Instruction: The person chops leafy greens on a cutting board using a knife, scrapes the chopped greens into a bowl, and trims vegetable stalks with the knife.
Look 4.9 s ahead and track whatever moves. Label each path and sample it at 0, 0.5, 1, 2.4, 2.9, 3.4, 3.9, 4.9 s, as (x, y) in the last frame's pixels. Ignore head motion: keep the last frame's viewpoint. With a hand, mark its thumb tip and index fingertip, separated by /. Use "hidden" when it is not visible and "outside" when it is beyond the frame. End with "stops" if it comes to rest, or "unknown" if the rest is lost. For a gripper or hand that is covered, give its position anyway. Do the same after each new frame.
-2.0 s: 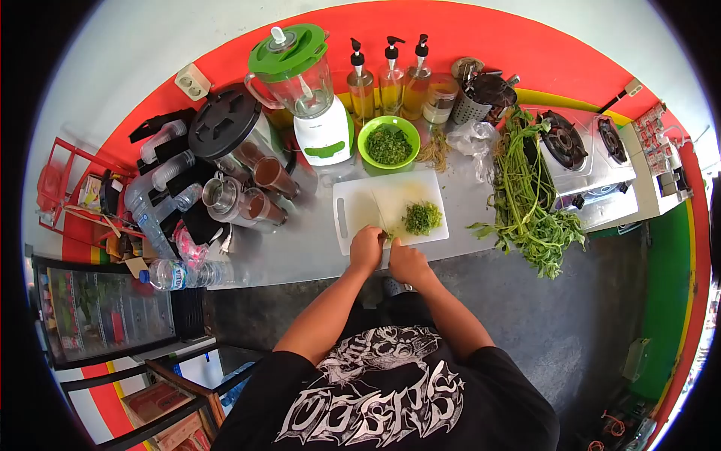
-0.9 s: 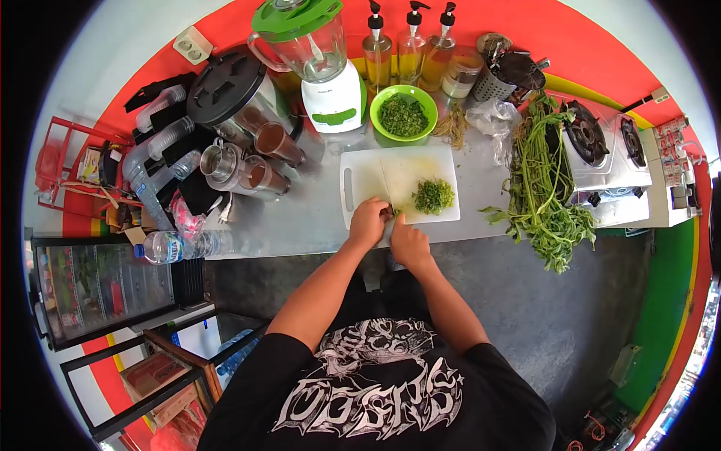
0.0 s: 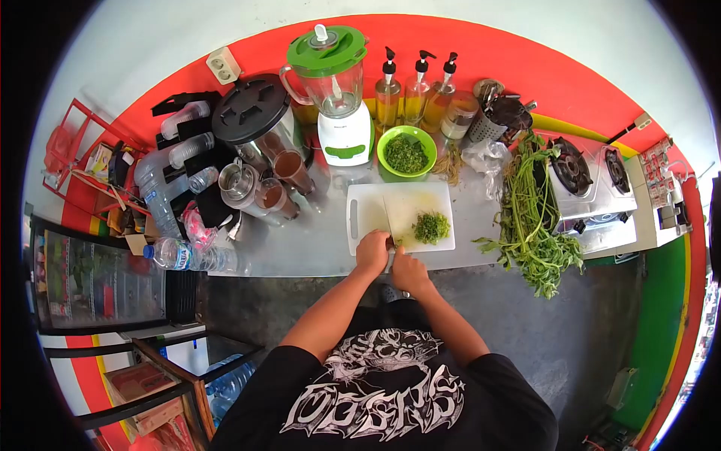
steel kitchen knife: (391, 230) (415, 223) (403, 229) (398, 232) (397, 233) (395, 232) (394, 231) (387, 236)
left hand: (388, 244)/(389, 241) (392, 244)/(392, 243) (396, 242)/(393, 239) (394, 242)/(395, 240) (394, 245)/(395, 242) (391, 245)/(392, 244) (391, 246)/(392, 243) (355, 232)/(348, 225)
right hand: (397, 266)/(401, 255) (420, 254)/(427, 246) (411, 261)/(416, 252) (408, 264)/(412, 256) (402, 263)/(408, 255) (400, 265)/(407, 256) (400, 264)/(407, 255) (397, 268)/(402, 258)

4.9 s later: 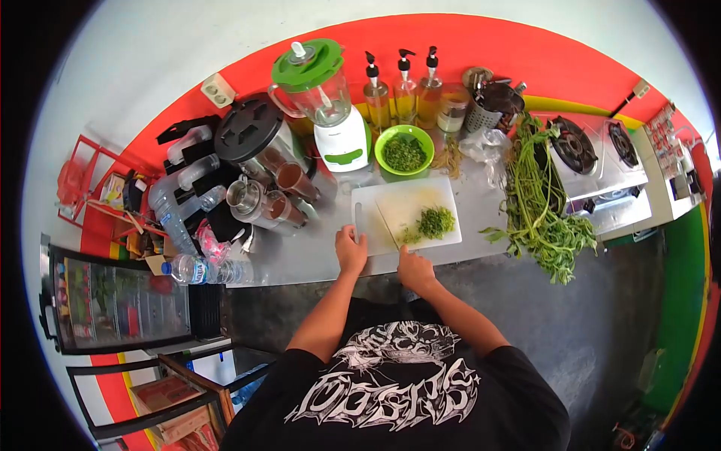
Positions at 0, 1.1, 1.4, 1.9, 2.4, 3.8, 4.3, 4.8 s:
white plastic cutting board: (406, 214) (417, 222) (415, 204) (381, 186) (383, 205) (391, 198) (389, 203) (413, 219)
steel kitchen knife: (392, 235) (458, 227) (473, 200) (432, 156) (414, 183) (407, 162) (414, 161) (451, 189)
pile of chopped greens: (435, 222) (450, 222) (453, 210) (416, 166) (409, 167) hidden hidden hidden
left hand: (361, 234)/(353, 228) (380, 238)/(387, 234) (364, 221)/(374, 216) (360, 233)/(366, 218) (380, 245)/(380, 231) (396, 227)/(397, 230) (387, 243)/(388, 240) (383, 254)/(389, 249)
right hand: (404, 266)/(409, 255) (444, 262)/(454, 261) (456, 233)/(465, 238) (453, 179)/(456, 174) (453, 184)/(452, 175) (435, 159)/(440, 164) (434, 156)/(438, 161) (456, 199)/(461, 199)

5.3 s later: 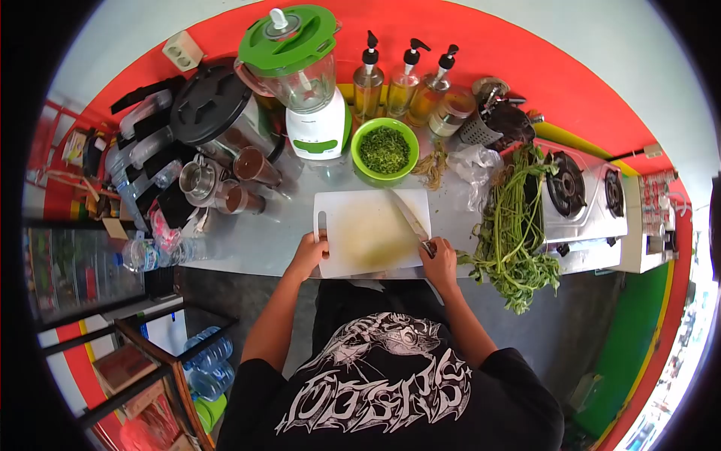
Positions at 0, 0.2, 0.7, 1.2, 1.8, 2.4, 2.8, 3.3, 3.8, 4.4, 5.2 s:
steel kitchen knife: (413, 223) (415, 220) (424, 228) (418, 219) (418, 219) (418, 219) (418, 219) (418, 219) (418, 219) (413, 248) (385, 246)
small green leafy sprig: hidden hidden hidden hidden hidden hidden (391, 130) (402, 132) (371, 220) (379, 227) (383, 241)
left hand: (328, 247)/(337, 240) (317, 237)/(320, 227) (356, 237)/(330, 196) (364, 238)/(327, 192) stops
right hand: (421, 249)/(430, 246) (419, 249)/(431, 248) (421, 223)/(434, 225) (399, 131)/(401, 128) (393, 128)/(394, 122) (396, 131)/(394, 129) (394, 127)/(397, 122) (400, 133)/(401, 127) (387, 216)/(388, 210) (413, 263)/(424, 257) (387, 271)/(399, 271)

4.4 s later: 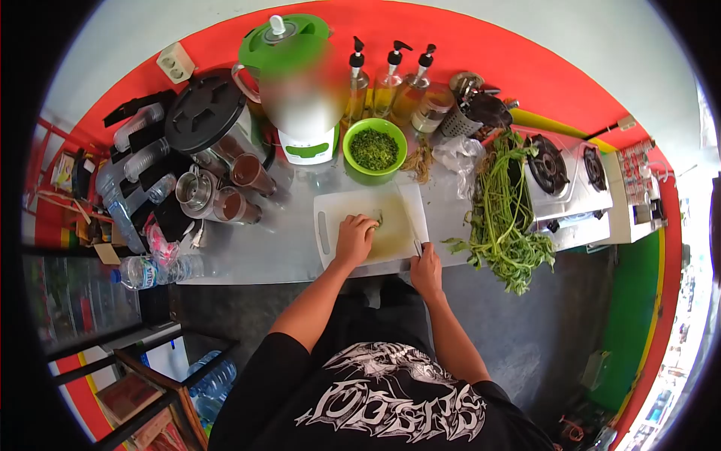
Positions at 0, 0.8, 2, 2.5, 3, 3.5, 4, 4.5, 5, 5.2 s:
steel kitchen knife: (413, 233) (387, 235) (385, 240) (380, 232) (378, 233) (379, 231) (377, 237) (375, 236) (373, 233) (376, 240)
small green leafy sprig: (376, 222) (382, 236) (378, 229) stops
right hand: (412, 254)/(422, 247) (389, 265)/(400, 263) (388, 270)/(399, 267) (391, 268)/(398, 259) (385, 267)/(394, 261) (385, 265)/(396, 259) (384, 267)/(394, 263) (382, 269)/(392, 263) (380, 262)/(389, 257) (382, 271)/(390, 263)

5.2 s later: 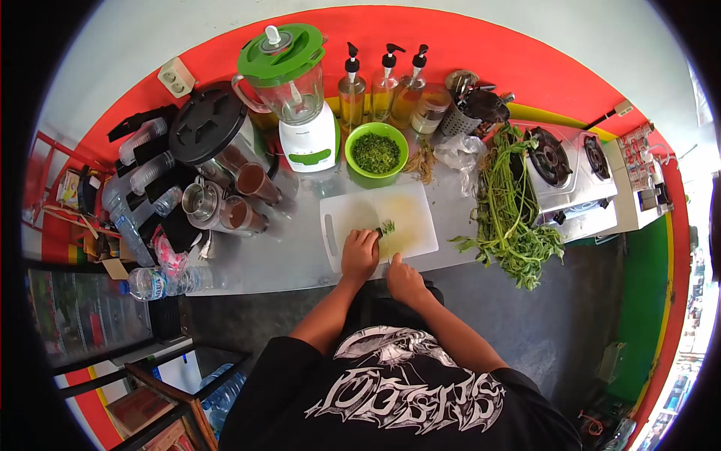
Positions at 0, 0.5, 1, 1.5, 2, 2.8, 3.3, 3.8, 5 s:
white plastic cutting board: (379, 225) (379, 225) (379, 225) (379, 225) (379, 225) (379, 225) (379, 225) (379, 225) (398, 227)
steel kitchen knife: (382, 240) (382, 237) (380, 242) (379, 237) (379, 241) (375, 240) (375, 241) (367, 245) (430, 235)
small green leafy sprig: (385, 228) (386, 229) (385, 230) (384, 230) (384, 231) (382, 232) (382, 232) (381, 231) (422, 221)
left hand: (375, 243)/(377, 235) (378, 241)/(377, 232) (376, 240)/(375, 233) (376, 244)/(375, 238) (376, 244)/(375, 238) (374, 244)/(373, 239) (375, 246)/(372, 241) (329, 241)/(323, 239) (355, 250)/(366, 241)
right hand: (391, 273)/(398, 265) (395, 266)/(400, 259) (395, 277)/(399, 267) (392, 268)/(398, 262) (394, 275)/(398, 266) (392, 269)/(395, 260) (393, 274)/(396, 266) (385, 274)/(390, 265) (453, 266)/(455, 253)

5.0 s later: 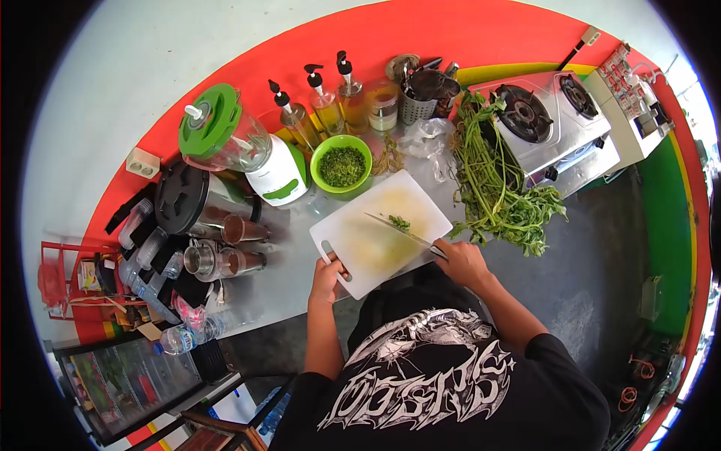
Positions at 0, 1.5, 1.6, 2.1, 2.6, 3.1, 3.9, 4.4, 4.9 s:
white plastic cutting board: (381, 232) (327, 229) (326, 227) (332, 219) (363, 211) (361, 210) (351, 220) (359, 227) (357, 217)
steel kitchen knife: (408, 235) (342, 219) (340, 219) (360, 166) (357, 154) (365, 159) (356, 161) (375, 176) (427, 183)
left hand: (342, 267)/(350, 256) (336, 276)/(335, 263) (337, 274)/(336, 263) (339, 268)/(338, 256) (355, 254)/(357, 237) (353, 250)/(356, 236) (344, 259)/(348, 246) (346, 262)/(353, 252) (337, 258)/(343, 245)
right hand: (438, 260)/(438, 246) (377, 215)/(381, 208) (377, 219)/(380, 211) (379, 168)/(390, 172) (369, 154)/(375, 171) (375, 153)/(381, 173) (392, 175)/(388, 165) (408, 184)/(391, 173) (440, 194)/(434, 180)

